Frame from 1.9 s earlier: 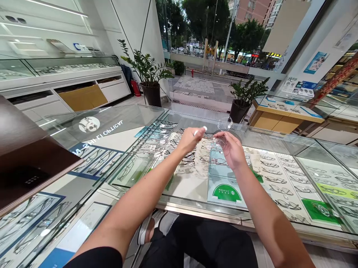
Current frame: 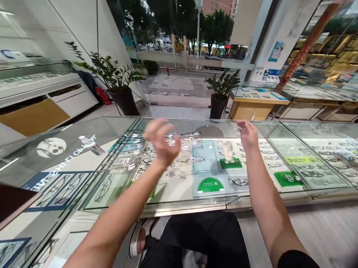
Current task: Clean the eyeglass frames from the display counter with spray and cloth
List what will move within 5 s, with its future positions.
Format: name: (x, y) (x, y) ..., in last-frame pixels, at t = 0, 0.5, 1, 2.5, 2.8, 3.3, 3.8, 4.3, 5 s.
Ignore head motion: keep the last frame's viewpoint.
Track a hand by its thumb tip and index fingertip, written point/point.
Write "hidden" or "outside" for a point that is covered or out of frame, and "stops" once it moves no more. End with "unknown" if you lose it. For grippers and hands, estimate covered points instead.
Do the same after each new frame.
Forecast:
thin clear-rimmed eyeglasses: (244, 121) (244, 123) (238, 122) (192, 136) stops
beige cleaning cloth: (227, 150) (230, 152) (209, 139) (192, 132) stops
left hand: (178, 135)/(173, 124) (230, 154)/(230, 147) (205, 133)/(203, 132) (187, 130)/(187, 125) (190, 133)/(192, 133) (191, 134)/(193, 134) (191, 133)/(191, 136) (191, 137)/(193, 132) (191, 137)/(193, 134)
right hand: (245, 120)/(242, 122) (241, 121)/(236, 124) (237, 122)/(232, 125) (194, 138)/(190, 143) (191, 140)/(189, 146) (191, 141)/(189, 146) (189, 143)/(189, 145) (192, 140)/(191, 146) (192, 140)/(191, 146)

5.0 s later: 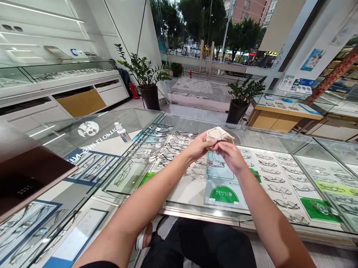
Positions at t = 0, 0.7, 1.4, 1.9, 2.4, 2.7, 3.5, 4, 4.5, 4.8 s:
thin clear-rimmed eyeglasses: (220, 137) (219, 139) (231, 132) (228, 133) (228, 133) (227, 134) (229, 133) (226, 134) (228, 134) (226, 137)
beige cleaning cloth: (219, 136) (219, 135) (224, 147) (221, 149) (220, 152) (219, 149) (221, 147) (219, 149) (222, 147) (220, 147)
left hand: (219, 140)/(219, 137) (213, 128)/(217, 132) (225, 143)/(229, 147) (224, 141)/(224, 148) (226, 143)/(223, 148) (227, 149)/(227, 146) (224, 143)/(225, 144) (223, 139)/(219, 145) (225, 146)/(225, 146) (226, 145)/(225, 143)
right hand: (218, 144)/(215, 149) (219, 142)/(216, 147) (233, 135)/(227, 137) (228, 137)/(220, 137) (225, 139)/(217, 138) (224, 139)/(217, 138) (228, 137)/(221, 135) (225, 140)/(219, 139) (229, 137)/(225, 137) (225, 138)/(222, 138)

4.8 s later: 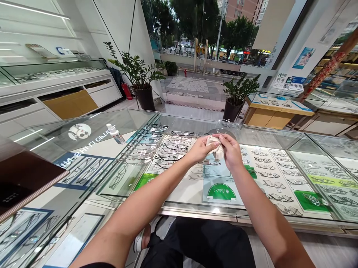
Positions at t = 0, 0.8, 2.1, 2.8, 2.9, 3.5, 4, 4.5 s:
thin clear-rimmed eyeglasses: (220, 136) (222, 133) (227, 131) (229, 131) (229, 131) (233, 132) (247, 127) (250, 121)
beige cleaning cloth: (215, 145) (214, 148) (215, 143) (215, 138) (215, 138) (221, 141) (226, 155) (227, 168)
left hand: (221, 143)/(220, 141) (221, 140)/(220, 140) (215, 133)/(217, 141) (215, 135)/(217, 130) (216, 136)/(219, 130) (226, 153)/(233, 140) (232, 158)/(239, 153) (234, 162)/(237, 160)
right hand: (220, 136)/(217, 136) (219, 137)/(216, 137) (229, 132)/(229, 135) (231, 132)/(229, 134) (231, 132)/(230, 134) (230, 133)/(231, 136) (248, 127)/(247, 128) (252, 125)/(250, 127)

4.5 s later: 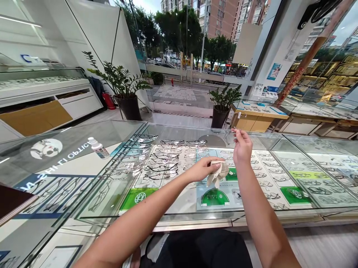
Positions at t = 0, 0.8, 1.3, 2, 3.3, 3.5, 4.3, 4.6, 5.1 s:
thin clear-rimmed eyeglasses: (235, 127) (219, 131) (205, 141) (204, 137) (205, 96) (204, 97) (206, 95) stops
beige cleaning cloth: (218, 173) (219, 187) stops
left hand: (224, 166)/(227, 164) (211, 152)/(209, 140) (206, 147)/(200, 134) (205, 144)/(198, 129) (199, 106)/(185, 77) (199, 104)/(183, 81) (200, 107)/(181, 82) (200, 107)/(180, 81) (201, 107)/(178, 80)
right hand: (237, 131)/(236, 132) (228, 135)/(226, 137) (211, 137)/(210, 141) (211, 135)/(209, 134) (214, 109)/(233, 82) (214, 107)/(233, 83) (214, 107)/(232, 91) stops

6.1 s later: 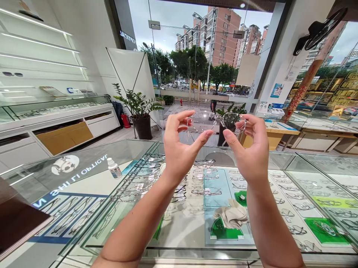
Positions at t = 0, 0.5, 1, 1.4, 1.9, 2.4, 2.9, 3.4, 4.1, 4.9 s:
thin clear-rimmed eyeglasses: (216, 122) (217, 122) (217, 122) (216, 122) (217, 123) (217, 123) (218, 131) (217, 136) (226, 130) (218, 128)
left hand: (213, 134)/(196, 114) (213, 134)/(196, 114) (214, 134)/(196, 114) (214, 133)/(195, 114) (213, 132)/(197, 116) (213, 132)/(197, 116) (216, 139)/(208, 119) (222, 146)/(212, 115) (208, 126)/(218, 135) (209, 129)/(215, 117)
right hand: (225, 133)/(240, 117) (226, 132)/(240, 117) (226, 132)/(240, 117) (225, 133)/(239, 117) (226, 132)/(241, 117) (226, 133)/(240, 117) (229, 134)/(225, 129) (221, 138)/(223, 140) (231, 130)/(232, 131) (223, 132)/(224, 135)

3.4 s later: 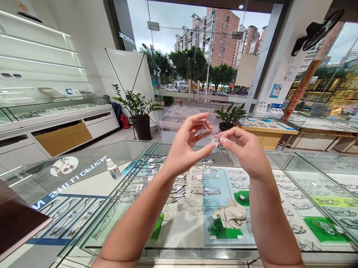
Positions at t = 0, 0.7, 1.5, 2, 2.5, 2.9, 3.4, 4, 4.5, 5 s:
thin clear-rimmed eyeglasses: (215, 136) (224, 130) (216, 128) (218, 134) (210, 131) (216, 164) (212, 164) stops
left hand: (219, 146)/(210, 116) (207, 126)/(216, 136) (207, 130)/(213, 118) (219, 137)/(217, 139) (213, 137)/(212, 140) (208, 165)/(208, 167) (207, 179)/(209, 179) (206, 182)/(208, 181) (204, 174)/(207, 173) (206, 172)/(207, 174)
right hand: (219, 139)/(221, 141) (228, 130)/(230, 132) (221, 132)/(222, 136) (218, 134)/(218, 135) (214, 142)/(211, 141) (233, 129)/(251, 154) (227, 131)/(246, 155) (224, 133)/(245, 155) (229, 129)/(245, 161) (245, 121)/(256, 155)

